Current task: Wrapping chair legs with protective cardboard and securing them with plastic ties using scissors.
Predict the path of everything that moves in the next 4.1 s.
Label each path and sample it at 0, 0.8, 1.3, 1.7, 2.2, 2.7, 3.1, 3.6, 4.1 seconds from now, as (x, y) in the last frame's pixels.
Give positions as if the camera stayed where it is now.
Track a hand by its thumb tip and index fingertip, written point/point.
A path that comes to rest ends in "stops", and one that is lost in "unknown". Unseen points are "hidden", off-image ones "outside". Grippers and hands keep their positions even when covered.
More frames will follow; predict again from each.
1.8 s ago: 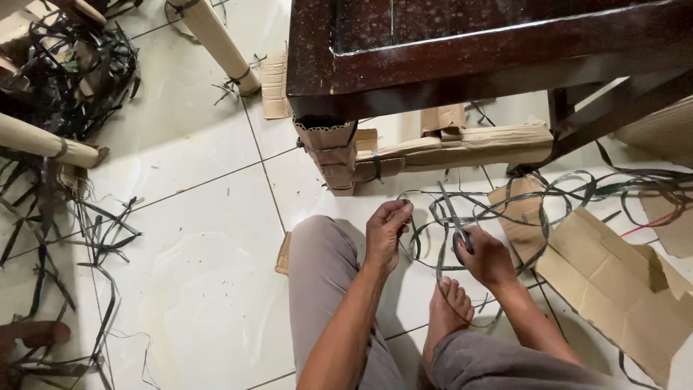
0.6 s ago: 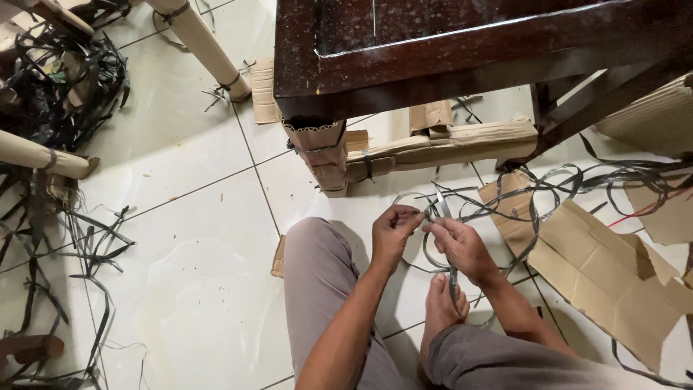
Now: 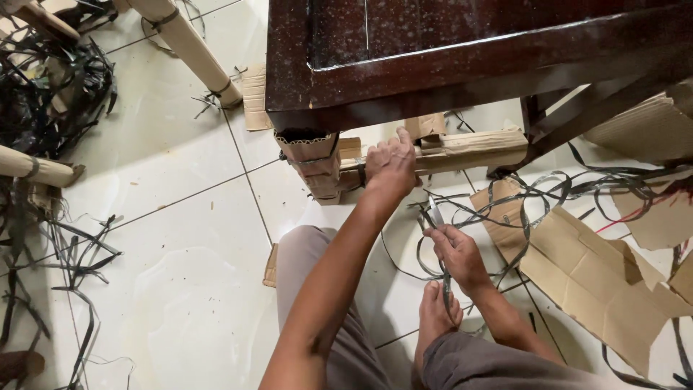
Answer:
long black plastic tie: (424, 220) (433, 189) (434, 212) stops
left hand: (422, 184)/(400, 129) (414, 176)/(409, 130) (430, 182)/(408, 129) (409, 179)/(409, 126) (405, 165)/(408, 158) (393, 175)/(390, 169) (393, 171)/(392, 170) (397, 171)/(402, 146) (427, 177)/(423, 146)
right hand: (436, 230)/(426, 234) (428, 129)/(446, 124) (440, 152)/(436, 134) (430, 166)/(438, 135) (460, 163)/(457, 147) (463, 162)/(461, 152) (457, 167)/(456, 148) stops

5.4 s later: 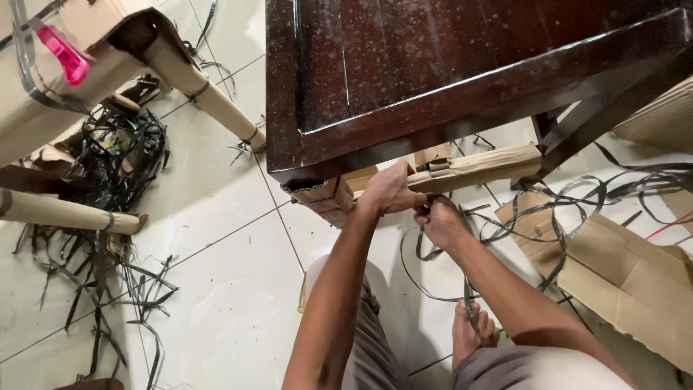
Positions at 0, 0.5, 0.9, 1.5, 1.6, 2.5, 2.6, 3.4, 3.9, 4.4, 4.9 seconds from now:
long black plastic tie: (422, 222) (419, 222) (423, 224) (428, 224) (430, 224) (435, 225) (437, 227) (436, 224) (433, 220) (439, 225) (429, 210)
left hand: (425, 200)/(412, 178) (419, 176)/(414, 169) (409, 164)/(410, 169) (418, 173)/(419, 175) (424, 177)/(422, 178) (433, 198)/(434, 200) (434, 202)/(436, 204) (414, 209)/(424, 213) (425, 203)/(425, 207) (424, 209)/(423, 205) (424, 212)/(427, 208)
right hand: (421, 200)/(414, 195) (413, 196)/(418, 192) (417, 196)/(416, 192) (423, 204)/(420, 198) (427, 208)/(422, 204) (428, 205)/(424, 203) (433, 201)/(430, 200) (429, 203)/(429, 200) (436, 202)/(439, 201) (446, 199)/(442, 195) (437, 214)/(433, 213)

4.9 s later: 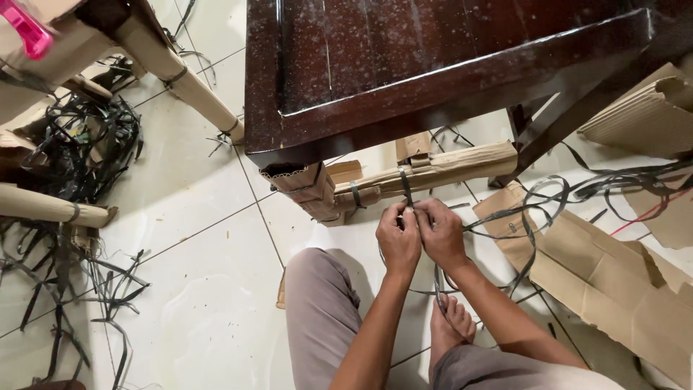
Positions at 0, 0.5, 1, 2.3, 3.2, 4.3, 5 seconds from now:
long black plastic tie: (410, 206) (410, 211) (412, 219) (421, 224) (413, 209) (420, 217) (420, 215)
left hand: (405, 208)/(408, 204) (406, 201)/(409, 208) (405, 201)/(407, 212) (406, 210)/(411, 218) (408, 211)/(408, 200) stops
right hand: (418, 210)/(414, 208) (416, 213)/(412, 213) (416, 212)/(410, 211) (408, 202)/(416, 192) (410, 203)/(415, 201) (425, 202)/(423, 200) (423, 208)/(413, 200)

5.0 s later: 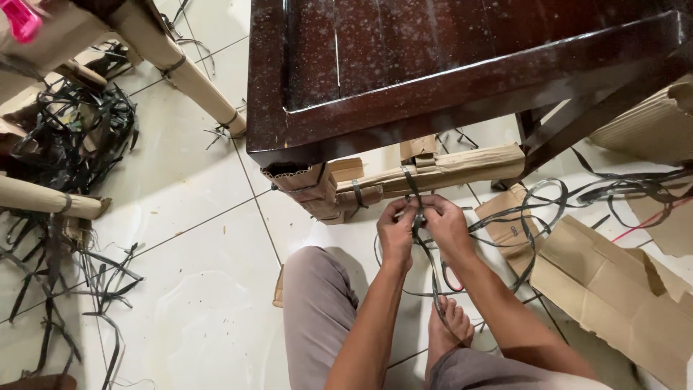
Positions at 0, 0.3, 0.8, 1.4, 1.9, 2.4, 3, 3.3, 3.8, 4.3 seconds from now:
long black plastic tie: (419, 217) (417, 217) (418, 210) (414, 199) (416, 200) (416, 191) (415, 192) (418, 194) (419, 201) (422, 200)
left hand: (413, 201)/(410, 201) (413, 203)/(410, 203) (417, 208)/(413, 206) (410, 198)/(404, 208) (418, 209)/(416, 219) (421, 201)/(425, 209) stops
right hand: (423, 209)/(413, 201) (415, 208)/(412, 206) (423, 205)/(419, 202) (422, 192)/(420, 197) (421, 182)/(423, 179) (421, 178)/(429, 186) (416, 175)/(415, 180) (425, 182)/(427, 200) (424, 205)/(414, 206) (430, 203)/(421, 204)

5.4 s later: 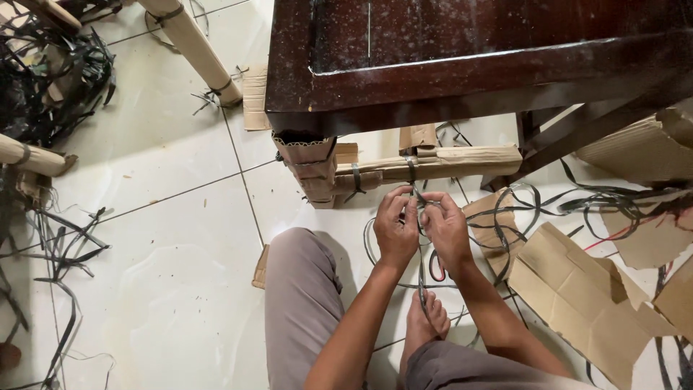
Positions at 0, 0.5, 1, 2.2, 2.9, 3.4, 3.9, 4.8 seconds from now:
red and black scissors: (437, 264) (437, 264) (437, 264) (437, 264) (437, 264) (437, 264) (437, 264) (464, 234)
left hand: (413, 197)/(415, 210) (408, 188)/(413, 198) (406, 184)/(410, 195) (412, 195)/(412, 188) (410, 193)/(407, 189) (407, 180)/(406, 183) (411, 197)/(396, 196) (415, 187)/(421, 189)
right hand: (427, 209)/(422, 198) (416, 196)/(412, 188) (413, 191)/(410, 189) (418, 192)/(416, 188) (420, 193)/(413, 188) (423, 193)/(419, 189) (422, 202)/(419, 197) (421, 221)/(414, 220)

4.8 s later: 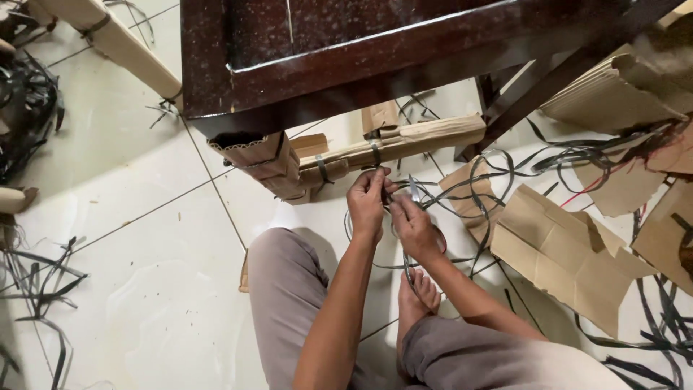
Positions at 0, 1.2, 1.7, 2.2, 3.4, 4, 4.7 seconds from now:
red and black scissors: (423, 214) (439, 229) (422, 229) (429, 210) (407, 178) (405, 219) (438, 235)
long black plastic tie: (387, 198) (386, 209) (384, 210) (383, 208) (388, 206) (389, 218) (428, 220)
left hand: (382, 171)/(389, 172) (375, 177)/(374, 178) (372, 183)/(373, 185) (371, 183)/(373, 183) (380, 184)/(380, 184) (381, 227)/(378, 223) (456, 260)/(454, 245)
right hand: (394, 204)/(387, 204) (437, 258)/(432, 226) (427, 246)/(418, 223) (432, 225)/(425, 204) (414, 193)/(408, 181) (409, 241)/(405, 220) (450, 247)/(443, 233)

